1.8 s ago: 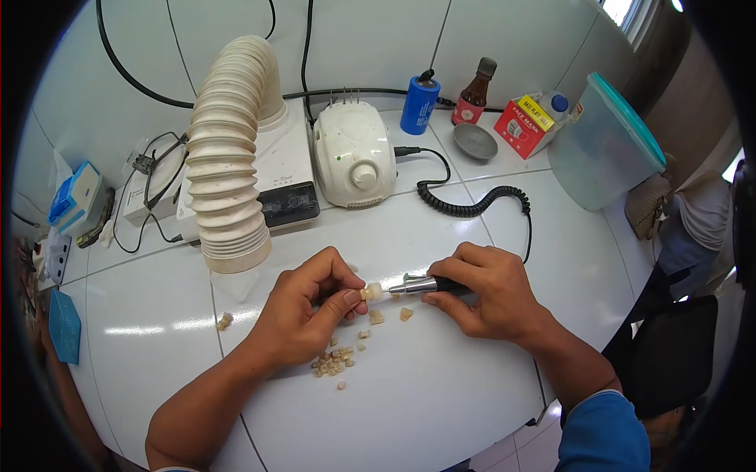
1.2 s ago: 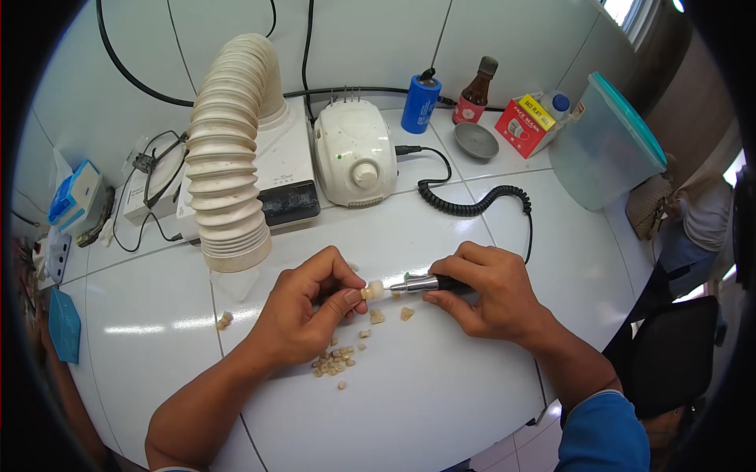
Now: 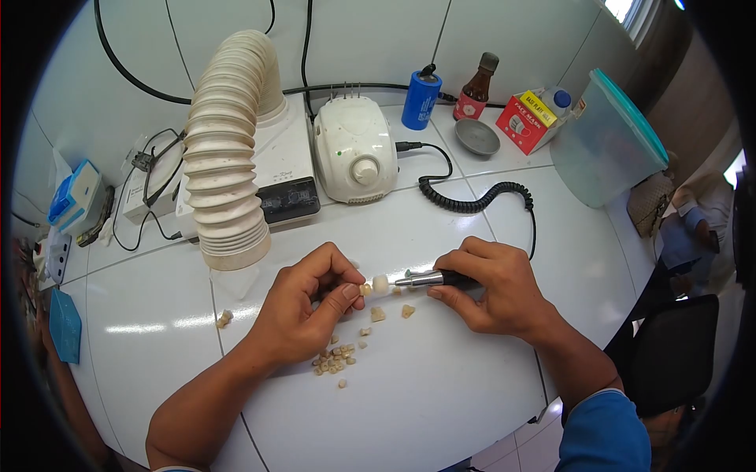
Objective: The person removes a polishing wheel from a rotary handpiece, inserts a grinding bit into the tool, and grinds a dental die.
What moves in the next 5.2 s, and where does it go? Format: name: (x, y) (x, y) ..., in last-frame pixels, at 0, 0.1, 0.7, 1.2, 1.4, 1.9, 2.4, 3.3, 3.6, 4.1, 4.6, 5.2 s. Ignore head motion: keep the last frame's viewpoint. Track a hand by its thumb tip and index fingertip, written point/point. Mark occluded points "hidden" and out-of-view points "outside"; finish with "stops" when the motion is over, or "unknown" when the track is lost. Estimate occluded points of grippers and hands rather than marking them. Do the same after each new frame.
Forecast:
black and silver rotary handpiece: (441, 277) (440, 277) (450, 274) (459, 297) (458, 301) (447, 341) (446, 339) (446, 339) (445, 339) (445, 339) (445, 340) (426, 282)
white polishing wheel bit: (380, 284) (380, 284) (392, 284) (410, 327) (408, 336) (405, 393) (406, 390) (405, 390) (405, 390) (404, 391) (403, 389) (359, 277)
left hand: (355, 289)/(354, 287) (356, 288)/(355, 287) (357, 290)/(355, 283) (361, 296)/(357, 286) (359, 299)/(356, 283) (364, 302)/(364, 290) (368, 305)/(367, 291) (366, 308)/(368, 293) (367, 306)/(368, 293) (366, 307)/(368, 292) (356, 302)/(361, 290) (341, 265)/(344, 263)
right hand: (434, 294)/(444, 276) (434, 295)/(443, 272) (436, 292)/(456, 273) (428, 305)/(470, 290) (429, 305)/(463, 293) (442, 325)/(382, 297) (442, 324)/(383, 294) (444, 326)/(382, 295) (446, 328)/(383, 294) (447, 328)/(382, 295) (436, 325)/(385, 292) (436, 298)/(435, 271)

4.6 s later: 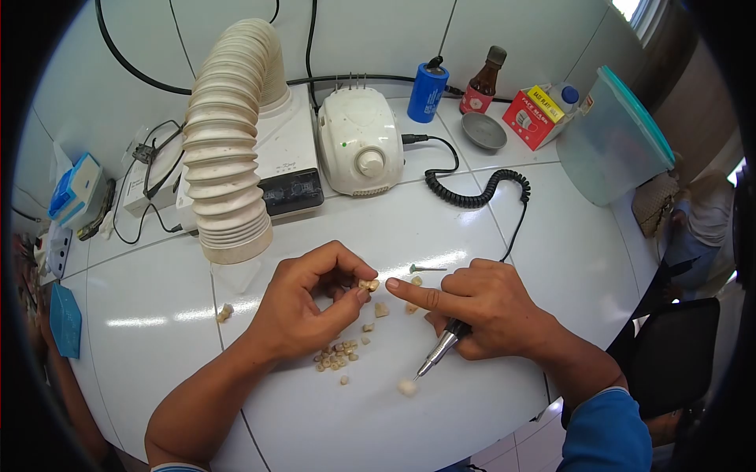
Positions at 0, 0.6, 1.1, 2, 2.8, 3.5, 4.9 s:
black and silver rotary handpiece: (450, 336) (432, 276) (437, 264) (427, 295) (432, 300) (434, 309) (467, 253)
white polishing wheel bit: (406, 386) (363, 271) (370, 255) hidden (356, 296) (357, 304) (382, 283)
left hand: (360, 296)/(365, 284) (345, 258)/(348, 257) (359, 282)/(346, 268) (387, 313)/(382, 279) (379, 304)/(377, 283) (358, 319)/(368, 281) (375, 286)/(375, 261)
right hand: (441, 321)/(390, 287) (441, 293)/(442, 266) (443, 284)/(444, 257) (437, 312)/(433, 285) (440, 317)/(436, 290) (436, 324)/(431, 294) (476, 263)/(472, 251)

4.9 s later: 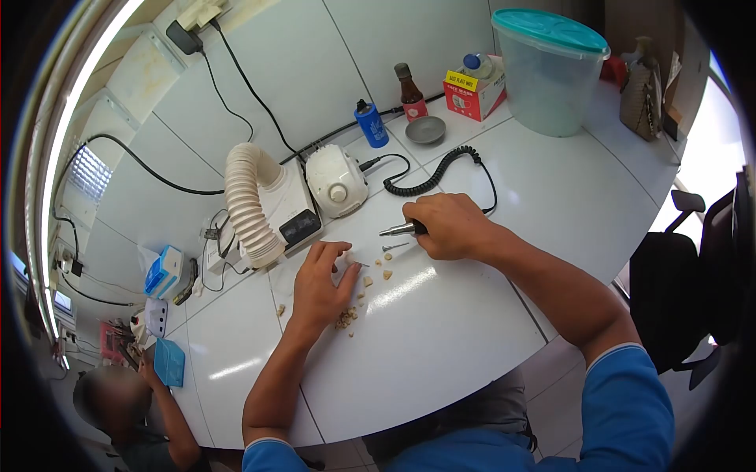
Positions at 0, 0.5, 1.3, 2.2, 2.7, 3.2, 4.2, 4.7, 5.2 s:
black and silver rotary handpiece: (415, 227) (411, 213) (400, 221) (387, 236) (386, 238) stops
green-tipped grinding bit: (391, 247) (379, 249) (355, 254) (328, 240) (329, 243) (330, 243) (332, 247) stops
left hand: (354, 265)/(349, 250) (385, 250)/(385, 244) (345, 245)/(346, 235) (309, 244)/(310, 235) (312, 246)/(312, 237) (314, 247)/(314, 239) (323, 250)/(320, 241) unknown
right hand: (424, 231)/(420, 224) (429, 225)/(418, 202) (404, 234)/(407, 209) (392, 254)/(392, 229) (390, 256)/(390, 231) (387, 255)/(388, 233) (385, 260)/(384, 234) (387, 256)/(390, 234) (389, 255)/(392, 236)

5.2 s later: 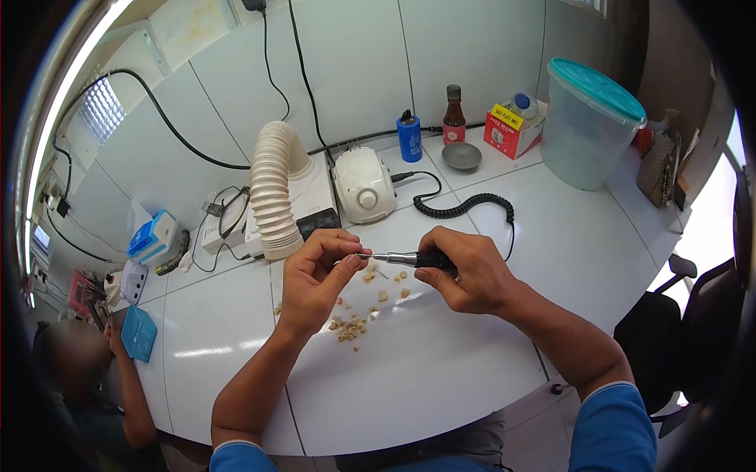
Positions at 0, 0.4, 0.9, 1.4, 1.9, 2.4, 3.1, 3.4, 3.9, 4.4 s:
black and silver rotary handpiece: (419, 260) (419, 260) (419, 261) (420, 264) (413, 264) (413, 262) (416, 262) (426, 241) (427, 245) (411, 271)
green-tipped grinding bit: (365, 256) (365, 257) (365, 258) (366, 262) (360, 254) (356, 250) (359, 254) (376, 224) (383, 232) (368, 271)
left hand: (355, 259)/(357, 250) (358, 261)/(361, 249) (356, 260)/(359, 248) (360, 265)/(363, 253) (352, 258)/(354, 250) (356, 262)/(354, 240) (361, 265)/(356, 244) (353, 265)/(356, 255) (364, 282)/(359, 269) (352, 282)/(350, 276)

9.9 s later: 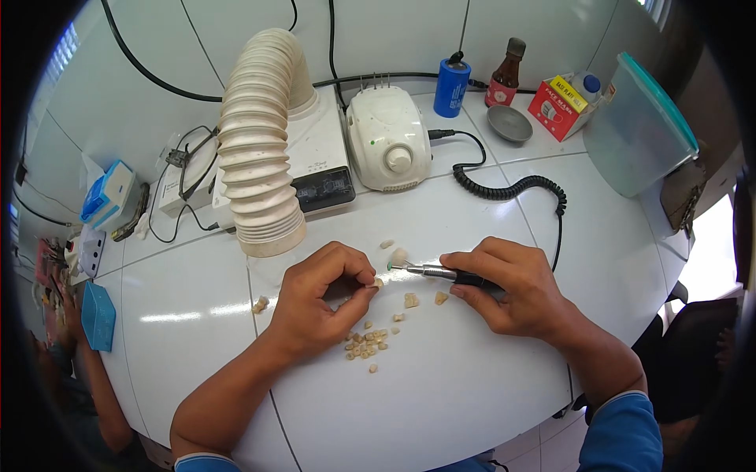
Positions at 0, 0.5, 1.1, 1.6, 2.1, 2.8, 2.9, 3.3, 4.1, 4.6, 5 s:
green-tipped grinding bit: (393, 267) (392, 269) (390, 273) (389, 275) (389, 276) (390, 276) (390, 279) (391, 278) (390, 277) (390, 277) (388, 282)

